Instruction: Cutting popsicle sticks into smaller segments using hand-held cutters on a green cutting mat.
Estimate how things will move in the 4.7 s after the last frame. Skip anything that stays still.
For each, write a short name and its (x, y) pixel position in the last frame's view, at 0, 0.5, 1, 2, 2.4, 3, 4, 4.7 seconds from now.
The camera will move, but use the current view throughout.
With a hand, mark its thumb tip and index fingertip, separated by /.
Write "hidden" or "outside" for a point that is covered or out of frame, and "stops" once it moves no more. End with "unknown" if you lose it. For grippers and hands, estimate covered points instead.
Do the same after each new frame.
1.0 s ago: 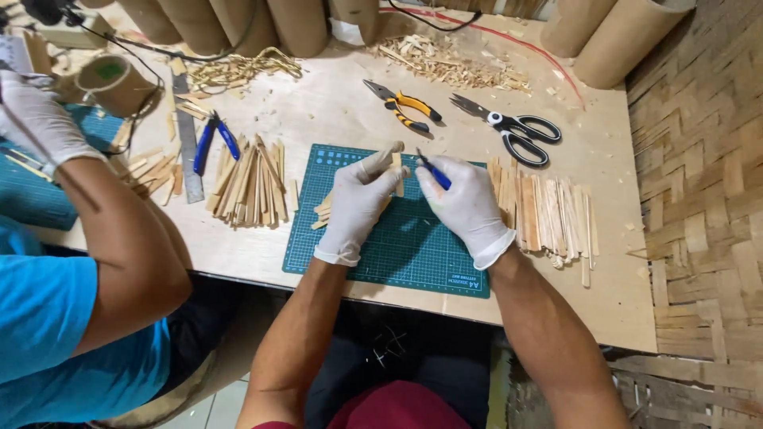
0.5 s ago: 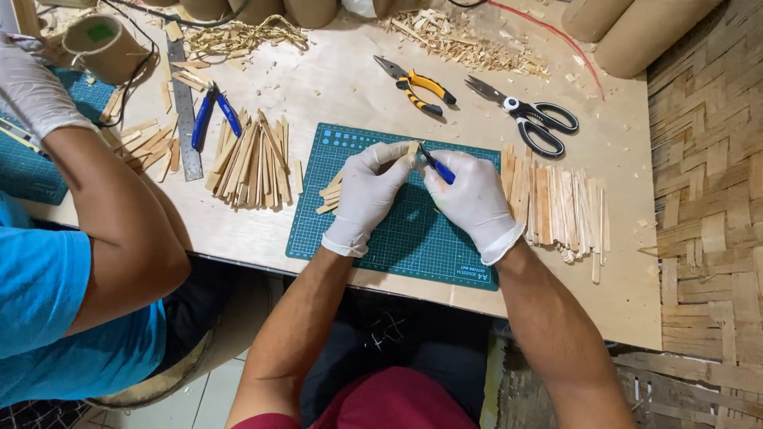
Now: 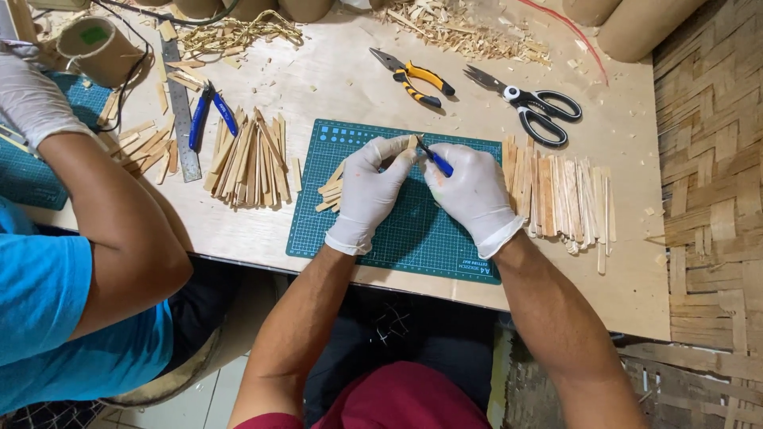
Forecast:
right hand: (427, 157)/(429, 150) (429, 156)/(439, 163) (436, 153)/(447, 165) (428, 152)/(432, 160) (425, 156)/(431, 161) (432, 156)/(437, 170) (429, 150)/(444, 171) (434, 142)/(446, 158)

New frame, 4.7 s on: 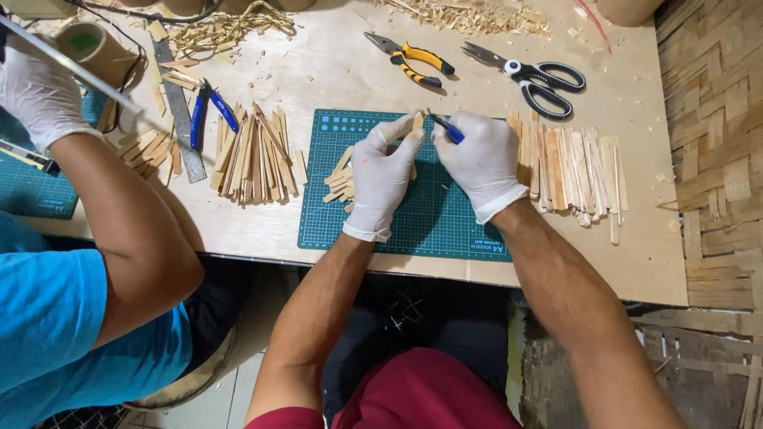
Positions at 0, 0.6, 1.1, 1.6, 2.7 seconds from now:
blue-handled cutters: (449, 130) (474, 116) (477, 115) (462, 117) (444, 136)
left hand: (424, 129)/(416, 114) (305, 145)/(304, 127) (296, 160)/(305, 154) (295, 153)/(293, 140) (414, 129)/(416, 121)
right hand: (439, 123)/(452, 139) (457, 112)/(475, 129) (461, 112)/(474, 132) (444, 135)/(438, 126) (424, 140)/(428, 123)

